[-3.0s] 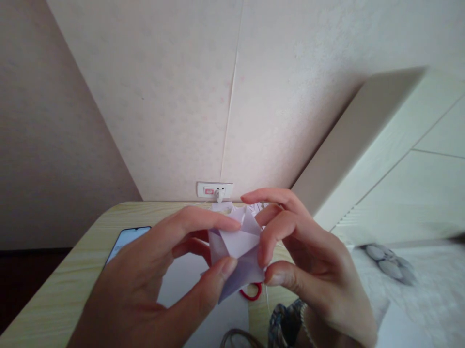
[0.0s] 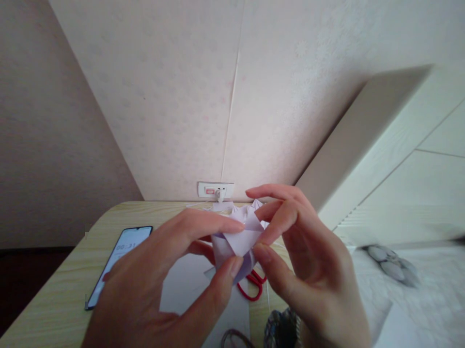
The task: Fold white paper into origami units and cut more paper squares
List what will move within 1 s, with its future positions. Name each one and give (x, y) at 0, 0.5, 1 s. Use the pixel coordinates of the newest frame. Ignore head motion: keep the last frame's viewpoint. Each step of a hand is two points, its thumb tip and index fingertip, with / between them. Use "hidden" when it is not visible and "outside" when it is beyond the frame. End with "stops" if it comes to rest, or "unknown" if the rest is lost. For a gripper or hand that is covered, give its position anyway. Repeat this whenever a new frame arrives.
right hand: (250, 246)/(265, 259) (246, 260)/(255, 268) (238, 287)/(254, 287)

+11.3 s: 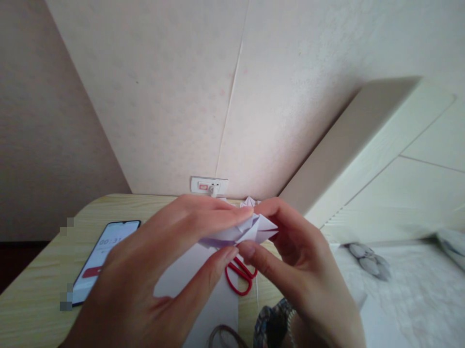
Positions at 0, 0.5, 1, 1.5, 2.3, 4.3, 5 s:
folded white paper origami unit: (243, 232) (244, 236) (232, 247) (231, 245) (225, 225) (241, 208) (239, 240)
right hand: (232, 242)/(244, 234) (224, 250)/(238, 238) (224, 253)/(234, 255) (222, 256)/(233, 254) (224, 244)/(242, 244) (233, 226)/(241, 251) (258, 247)/(257, 231)

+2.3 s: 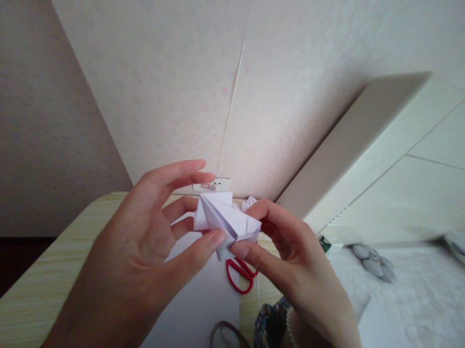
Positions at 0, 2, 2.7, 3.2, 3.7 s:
folded white paper origami unit: (227, 222) (243, 206) (240, 237) (238, 237) (233, 241)
left hand: (227, 224)/(207, 172) (237, 238)/(230, 195) (249, 252)/(249, 205) (248, 253)/(253, 210) (257, 259)/(249, 213)
right hand: (226, 241)/(243, 242) (234, 223)/(242, 248) (259, 245)/(258, 228) unknown

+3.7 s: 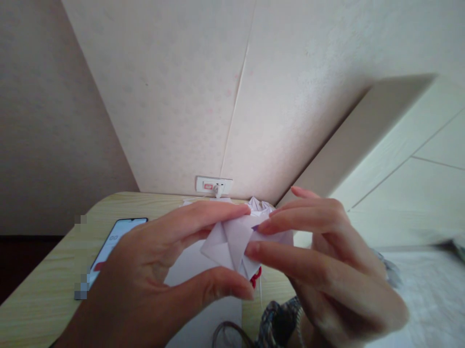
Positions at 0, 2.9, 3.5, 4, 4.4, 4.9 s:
folded white paper origami unit: (238, 242) (228, 225) (225, 226) (229, 228) (232, 227) (241, 216)

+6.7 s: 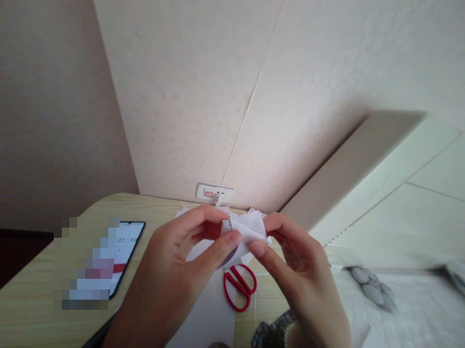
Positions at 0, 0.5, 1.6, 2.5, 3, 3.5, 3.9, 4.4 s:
folded white paper origami unit: (243, 237) (240, 240) (250, 250) (238, 240) (240, 240) (233, 240) (231, 238) (238, 256)
left hand: (240, 227)/(238, 228) (242, 238)/(233, 237) (237, 241)/(232, 242) (231, 239)/(232, 235) (220, 230)/(219, 201) (247, 244)/(231, 199) (232, 241)/(234, 230) (243, 249)/(244, 249)
right hand: (245, 240)/(252, 247) (237, 245)/(260, 266) (265, 240)/(276, 275) (246, 244)/(250, 252) (265, 252)/(260, 270) (259, 257)/(242, 270) (255, 249)/(255, 229) (250, 237)/(251, 249)

